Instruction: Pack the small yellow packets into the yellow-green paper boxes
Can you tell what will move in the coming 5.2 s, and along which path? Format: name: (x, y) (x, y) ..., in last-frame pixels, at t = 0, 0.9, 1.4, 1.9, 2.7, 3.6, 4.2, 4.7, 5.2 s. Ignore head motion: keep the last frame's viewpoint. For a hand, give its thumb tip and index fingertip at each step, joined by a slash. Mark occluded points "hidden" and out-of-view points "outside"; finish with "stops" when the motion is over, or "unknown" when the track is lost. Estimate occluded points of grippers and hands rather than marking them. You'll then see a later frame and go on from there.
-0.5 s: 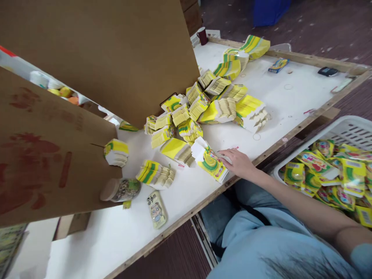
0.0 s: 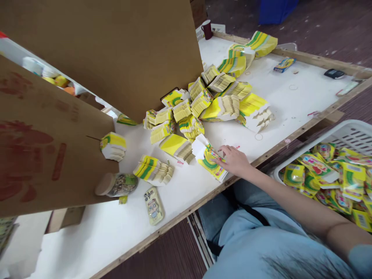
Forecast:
yellow-green paper box: (210, 159) (226, 174) (235, 178) (239, 175) (231, 185) (245, 213) (247, 217) (249, 216) (327, 178)
yellow-green paper box: hidden hidden (205, 163) (205, 163) (205, 163) (205, 163) (205, 163) (205, 163) (211, 158)
right hand: (215, 158)/(218, 152) (227, 170)/(228, 166) (230, 177)/(220, 170) (228, 181)/(221, 168) (229, 171)/(227, 164) (239, 198)/(237, 198) (250, 226)/(238, 207) (244, 212)/(229, 197) (320, 161)/(313, 152)

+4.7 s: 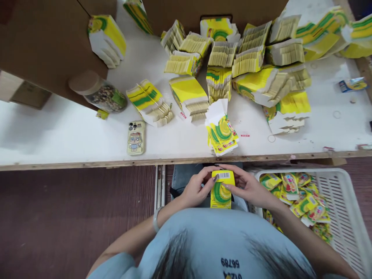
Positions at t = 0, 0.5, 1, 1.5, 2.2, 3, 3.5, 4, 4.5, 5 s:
yellow-green paper box: (221, 190) (296, 195) hidden hidden hidden hidden hidden hidden hidden hidden
yellow-green paper box: (221, 129) (225, 127) (229, 107) (214, 158) (220, 163) (218, 189) (218, 190) (310, 210) stops
yellow-green paper box: hidden hidden hidden (220, 124) (220, 124) (220, 124) (220, 124) (219, 127) (224, 122) (235, 156)
left hand: (215, 180)/(219, 171) (225, 112)/(211, 96) (203, 98)/(206, 89) (197, 154)/(200, 138) (213, 168)/(209, 150) (214, 178)/(219, 165) (214, 181)/(222, 167) (216, 105)/(211, 105) (210, 106)/(220, 105) (234, 174)/(233, 146)
right hand: (227, 187)/(218, 169) (306, 184)/(303, 174) (242, 153)/(250, 138) (208, 163)/(210, 146) unknown

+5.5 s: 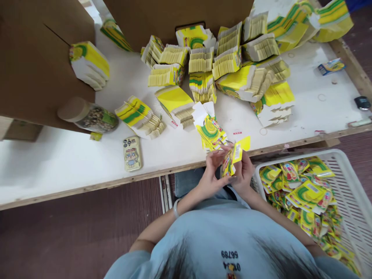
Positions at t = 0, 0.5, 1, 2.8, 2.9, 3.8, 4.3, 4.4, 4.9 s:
yellow-green paper box: (234, 157) (223, 162) (219, 167) (306, 185) (305, 194) hidden hidden hidden hidden
yellow-green paper box: (210, 128) (210, 128) (210, 128) (208, 127) (208, 127) (217, 140) (219, 171) (218, 172) (220, 189)
left hand: (233, 181)/(224, 151) (221, 168)/(222, 163) (211, 166)/(207, 149) (203, 112)/(190, 99) (202, 108)/(194, 103) (219, 163)/(208, 129) (215, 167)/(216, 163) (215, 170)/(207, 154) (208, 176)/(212, 162)
right hand: (235, 157)/(225, 148) (231, 161)/(228, 148) (224, 166)/(230, 152) (308, 170)/(305, 164) (313, 172)/(316, 164) (211, 139)/(209, 128) (220, 161)/(225, 152) (222, 168)/(227, 157) (223, 181)/(218, 171)

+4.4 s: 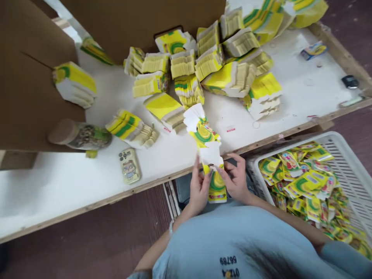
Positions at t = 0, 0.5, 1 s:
yellow-green paper box: (214, 174) (217, 192) (216, 192)
left hand: (211, 173)/(203, 157) (205, 179)/(208, 164) (210, 182)/(212, 169)
right hand: (218, 169)/(222, 157) (221, 182)/(215, 172) (219, 191)/(212, 176)

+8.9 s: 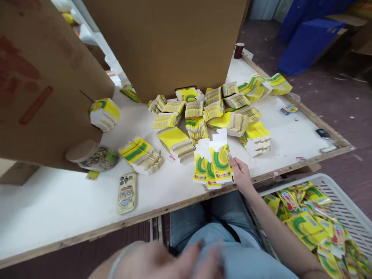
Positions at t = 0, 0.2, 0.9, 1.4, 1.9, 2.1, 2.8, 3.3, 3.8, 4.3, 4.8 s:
yellow-green paper box: (221, 157) (211, 178) (218, 189) (222, 187) (215, 210) (217, 216) (230, 235) (229, 234) (303, 233) hidden hidden
yellow-green paper box: hidden hidden hidden hidden hidden hidden (221, 169) (221, 169) (221, 169) (228, 165) (237, 180)
right hand: (229, 159)/(232, 170) (222, 175)/(225, 186) unknown

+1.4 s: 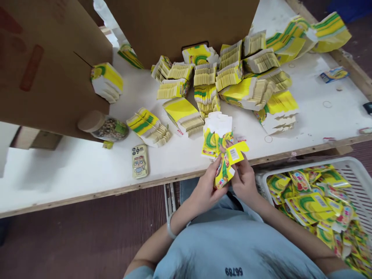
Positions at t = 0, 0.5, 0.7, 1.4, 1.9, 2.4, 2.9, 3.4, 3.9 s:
yellow-green paper box: (229, 163) (219, 182) (221, 187) (232, 203) (231, 202) (308, 209) hidden hidden hidden
yellow-green paper box: hidden hidden hidden (232, 144) (232, 144) (232, 144) (239, 140) (254, 158) (253, 168)
left hand: (226, 186)/(222, 156) (218, 182)/(223, 168) (216, 186)/(220, 172) (223, 192)/(223, 171) (227, 191)/(230, 177) (217, 140)/(213, 134) (214, 143)/(212, 137) (235, 157)/(231, 151) (234, 185)/(232, 163)
right hand: (228, 166)/(225, 157) (225, 167)/(221, 163) (226, 177)/(228, 163) (236, 199)/(230, 185) (236, 200)/(227, 183) (304, 176)/(305, 173) (232, 148)/(245, 140) (254, 149)/(245, 152) (241, 167)/(232, 155)

